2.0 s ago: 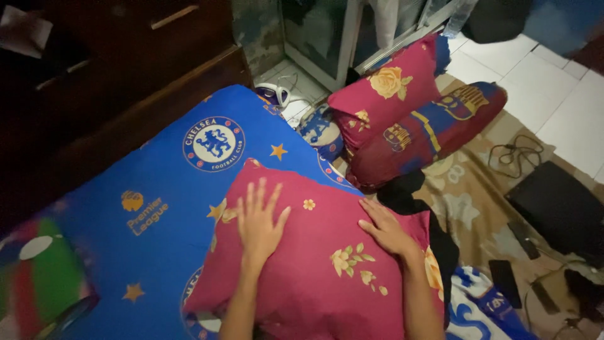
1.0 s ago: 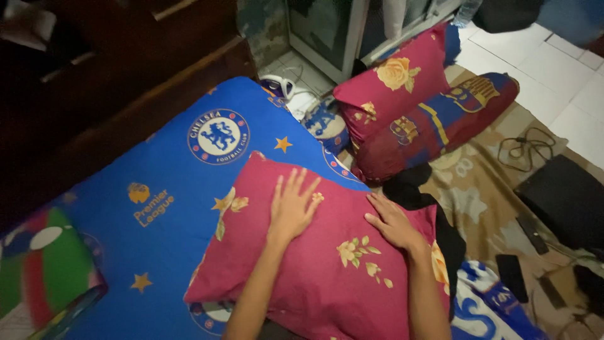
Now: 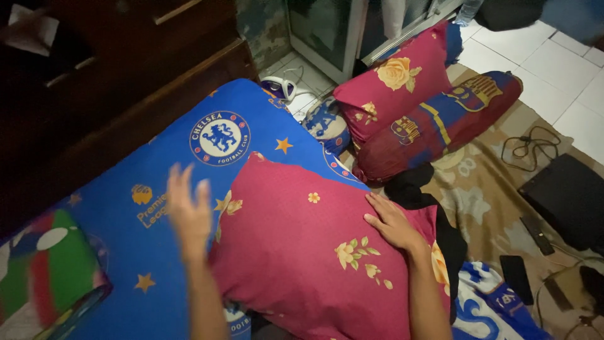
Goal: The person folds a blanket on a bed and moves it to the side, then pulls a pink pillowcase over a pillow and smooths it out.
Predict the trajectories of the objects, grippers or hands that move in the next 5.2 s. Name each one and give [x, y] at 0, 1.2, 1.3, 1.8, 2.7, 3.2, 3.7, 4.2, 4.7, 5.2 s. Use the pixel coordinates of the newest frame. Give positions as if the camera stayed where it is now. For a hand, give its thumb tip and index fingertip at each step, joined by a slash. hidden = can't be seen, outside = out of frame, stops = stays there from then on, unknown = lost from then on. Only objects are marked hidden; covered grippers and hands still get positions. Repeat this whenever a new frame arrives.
left hand: [210, 186]/[195, 170] [273, 202]/[267, 179] [296, 203]/[293, 179] [236, 214]/[234, 198] [270, 187]/[265, 171] [223, 233]/[222, 225] [288, 185]/[283, 168] [248, 227]/[242, 206] [264, 181]/[259, 161] [338, 263]/[342, 229]

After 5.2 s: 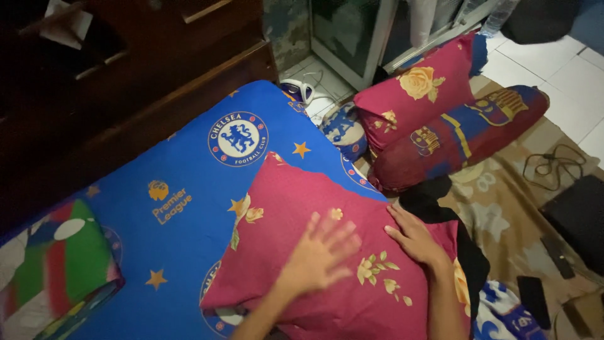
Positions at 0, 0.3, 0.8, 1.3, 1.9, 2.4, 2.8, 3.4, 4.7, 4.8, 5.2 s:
left hand: [352, 269]/[358, 234] [354, 263]/[363, 236] [252, 184]/[243, 171] [360, 236]/[362, 206] [246, 202]/[249, 192] [218, 231]/[218, 228] [310, 208]/[309, 187] [283, 171]/[283, 171] [294, 170]/[297, 181] [291, 169]/[289, 178] [241, 177]/[233, 173]

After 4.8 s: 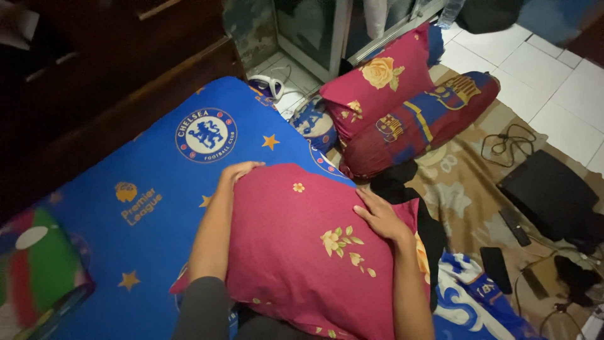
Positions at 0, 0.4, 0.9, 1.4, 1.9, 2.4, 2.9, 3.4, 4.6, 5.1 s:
left hand: [265, 166]/[264, 175] [214, 176]/[207, 172] [316, 201]/[315, 181] [272, 164]/[267, 158] [294, 167]/[287, 164] [294, 172]/[287, 174] [297, 170]/[290, 168] stops
right hand: [356, 210]/[358, 191] [358, 210]/[360, 190] [361, 213]/[362, 194] [339, 209]/[343, 183] [346, 220]/[343, 193] [324, 216]/[323, 189] [372, 200]/[380, 192] [360, 206]/[360, 191] [332, 230]/[323, 202] [325, 239]/[314, 206]

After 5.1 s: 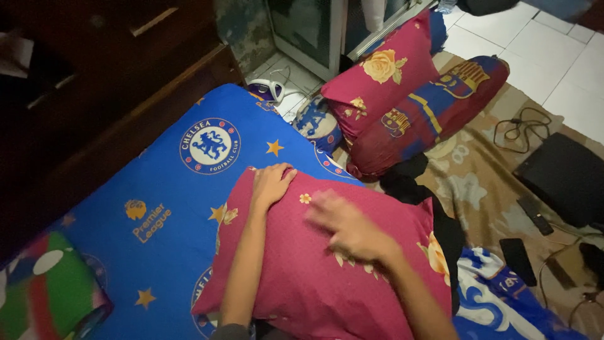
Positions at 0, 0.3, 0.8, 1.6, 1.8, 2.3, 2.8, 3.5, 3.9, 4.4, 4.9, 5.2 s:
pillow in pink floral pillowcase: [317, 253] [317, 254] [316, 251] [315, 250] [314, 251] [315, 254] [316, 250] [314, 251] [312, 250] [317, 251] [318, 249] [313, 242]
left hand: [295, 171]/[290, 168] [294, 170]/[289, 166] [294, 168]/[289, 165] [293, 169]/[288, 165] [294, 169]/[289, 165] [294, 170]/[290, 166] [297, 176]/[294, 164] [290, 209]/[281, 182] [281, 207]/[272, 180] [302, 245]/[304, 216] [231, 220]/[226, 200] [296, 222]/[295, 195]
right hand: [329, 239]/[316, 206] [353, 207]/[351, 186] [311, 262]/[291, 232] [313, 258]/[294, 230] [358, 203]/[357, 184] [313, 268]/[293, 239] [367, 202]/[369, 180] [344, 224]/[341, 191] [361, 207]/[359, 184] [316, 270]/[294, 234] [389, 209]/[392, 190] [334, 263]/[331, 229]

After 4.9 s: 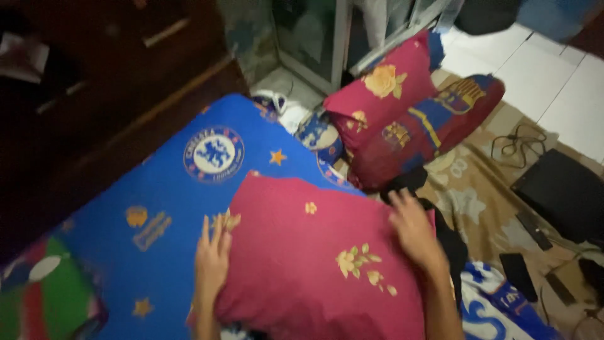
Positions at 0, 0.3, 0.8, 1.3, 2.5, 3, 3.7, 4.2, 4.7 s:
left hand: [232, 234]/[226, 214] [298, 235]/[296, 207] [239, 227]/[226, 209] [267, 223]/[259, 199] [326, 244]/[326, 210] [244, 192]/[236, 182] [301, 189]/[294, 179] [315, 188]/[308, 185] [270, 188]/[260, 181]
right hand: [390, 220]/[393, 201] [337, 276]/[334, 241] [404, 273]/[423, 248] [396, 285]/[404, 250] [321, 264]/[322, 223] [385, 221]/[397, 209] [368, 209]/[369, 197] [330, 222]/[326, 197] [363, 215]/[367, 194]

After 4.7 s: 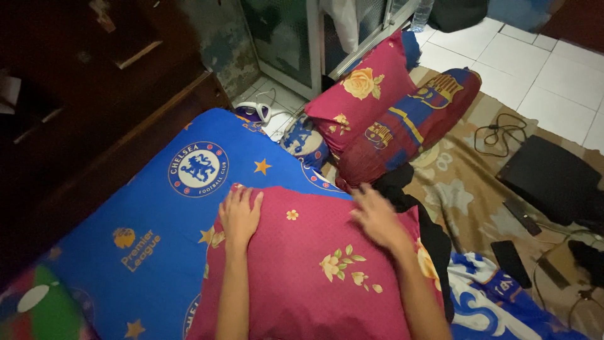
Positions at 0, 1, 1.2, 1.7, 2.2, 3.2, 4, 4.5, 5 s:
right hand: [351, 214]/[354, 193] [311, 260]/[293, 231] [341, 222]/[339, 199] [306, 285]/[284, 258] [356, 212]/[359, 189] [301, 299]/[275, 270] [297, 297]/[272, 268] [357, 203]/[367, 182] [310, 254]/[293, 225]

